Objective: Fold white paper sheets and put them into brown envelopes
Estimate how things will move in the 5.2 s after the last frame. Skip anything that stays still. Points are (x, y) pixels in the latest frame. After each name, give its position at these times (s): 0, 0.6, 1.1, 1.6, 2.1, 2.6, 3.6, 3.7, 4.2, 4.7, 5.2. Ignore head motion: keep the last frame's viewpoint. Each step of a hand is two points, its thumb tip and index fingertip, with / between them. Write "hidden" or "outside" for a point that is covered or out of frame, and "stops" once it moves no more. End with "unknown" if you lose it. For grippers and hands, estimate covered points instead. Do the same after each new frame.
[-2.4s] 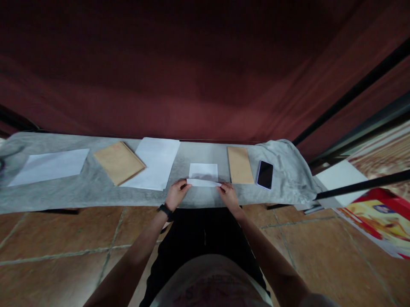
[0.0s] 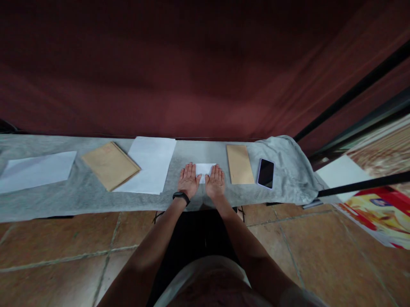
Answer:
left hand: (199, 176)/(194, 166) (195, 179)/(194, 167) (198, 177)/(193, 166) (201, 182)/(199, 171) (198, 184)/(193, 174) (204, 175)/(201, 165) (202, 181)/(206, 178) (203, 178)/(206, 177) (201, 187)/(198, 188) (193, 189)/(188, 178) (191, 189)/(190, 182)
right hand: (207, 176)/(214, 167) (193, 176)/(195, 167) (206, 175)/(213, 166) (209, 176)/(215, 166) (209, 176)/(215, 166) (209, 176)/(215, 166) (219, 186)/(218, 176) (220, 189)/(219, 179) (215, 183)/(210, 181) (219, 180)/(218, 173) (202, 183)/(204, 174)

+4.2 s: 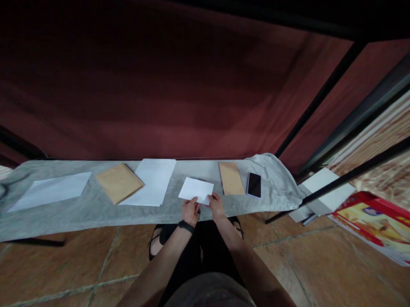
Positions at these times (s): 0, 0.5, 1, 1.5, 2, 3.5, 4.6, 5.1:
left hand: (197, 197)/(195, 198) (190, 200)/(186, 191) (189, 200)/(188, 195) (204, 196)/(202, 188) (213, 199)/(215, 191) (196, 195)/(193, 186) (195, 203)/(203, 196) (202, 199)/(201, 188)
right hand: (209, 193)/(205, 192) (214, 192)/(212, 186) (198, 195)/(200, 187) (204, 199)/(203, 189) (211, 210)/(208, 202) (207, 200)/(208, 189) (215, 200)/(213, 191) (204, 195)/(205, 187)

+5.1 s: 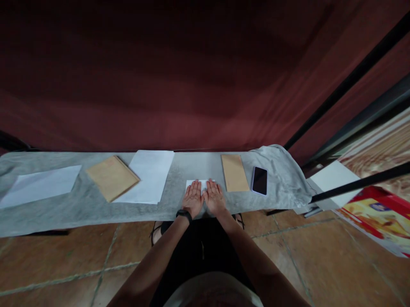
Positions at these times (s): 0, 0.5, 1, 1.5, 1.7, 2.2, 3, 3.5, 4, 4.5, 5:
folded white paper sheet: (202, 188) (201, 189) (198, 188) (202, 189) (201, 187) (201, 188) (201, 172) (199, 190) stops
left hand: (202, 195)/(201, 183) (200, 194)/(191, 183) (213, 194)/(214, 184) (195, 192)/(190, 181) (200, 191)/(196, 181) (200, 199)/(197, 187) (191, 176)/(194, 175) (192, 202)/(199, 193) (204, 197)/(204, 185) (206, 206)/(206, 193) (203, 209)/(202, 193)
right hand: (204, 192)/(206, 182) (207, 199)/(211, 186) (209, 208)/(210, 197) (211, 203)/(212, 191) (203, 198)/(204, 188) (208, 194)/(211, 184) (212, 176)/(207, 174) (215, 201)/(208, 195) (206, 192)/(207, 182) (206, 193)/(207, 182) (208, 194)/(211, 183)

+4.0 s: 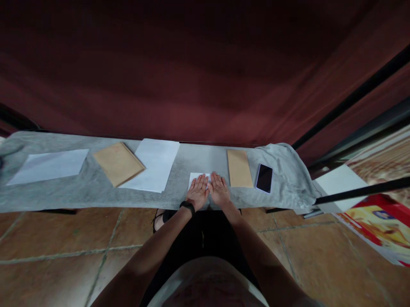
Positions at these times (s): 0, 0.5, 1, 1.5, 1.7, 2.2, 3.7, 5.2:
left hand: (207, 190)/(208, 178) (209, 199)/(210, 186) (206, 202)/(206, 186) (204, 200)/(204, 185) (203, 199)/(202, 184) (188, 189)/(183, 181) (201, 187)/(203, 175) (205, 203)/(205, 190)
right hand: (210, 185)/(211, 176) (210, 186)/(212, 175) (212, 187)/(215, 176) (213, 179)/(213, 173) (214, 178)/(213, 174) (213, 183)/(218, 186) (204, 185)/(203, 177) (205, 189)/(204, 178)

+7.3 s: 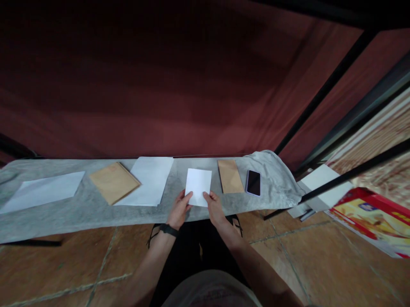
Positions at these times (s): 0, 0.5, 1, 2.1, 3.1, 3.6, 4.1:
left hand: (192, 192)/(191, 189) (187, 192)/(182, 187) (192, 196)/(187, 185) (211, 195)/(210, 185) (192, 198)/(187, 188) (197, 203)/(194, 192) (191, 192)/(193, 184)
right hand: (204, 192)/(200, 193) (210, 192)/(211, 194) (213, 196)/(213, 191) (207, 207)/(206, 198) (201, 196)/(205, 185) (202, 197)/(206, 185) (211, 197)/(209, 189)

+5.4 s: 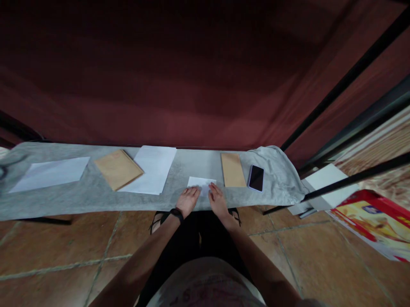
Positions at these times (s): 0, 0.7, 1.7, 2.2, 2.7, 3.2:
left hand: (195, 196)/(201, 190) (206, 202)/(206, 189) (210, 197)/(212, 185) (209, 201)/(212, 188) (209, 195)/(215, 186) (203, 187)/(202, 177)
right hand: (210, 193)/(207, 186) (208, 194)/(209, 184) (210, 197)/(212, 187) (210, 202)/(211, 189) stops

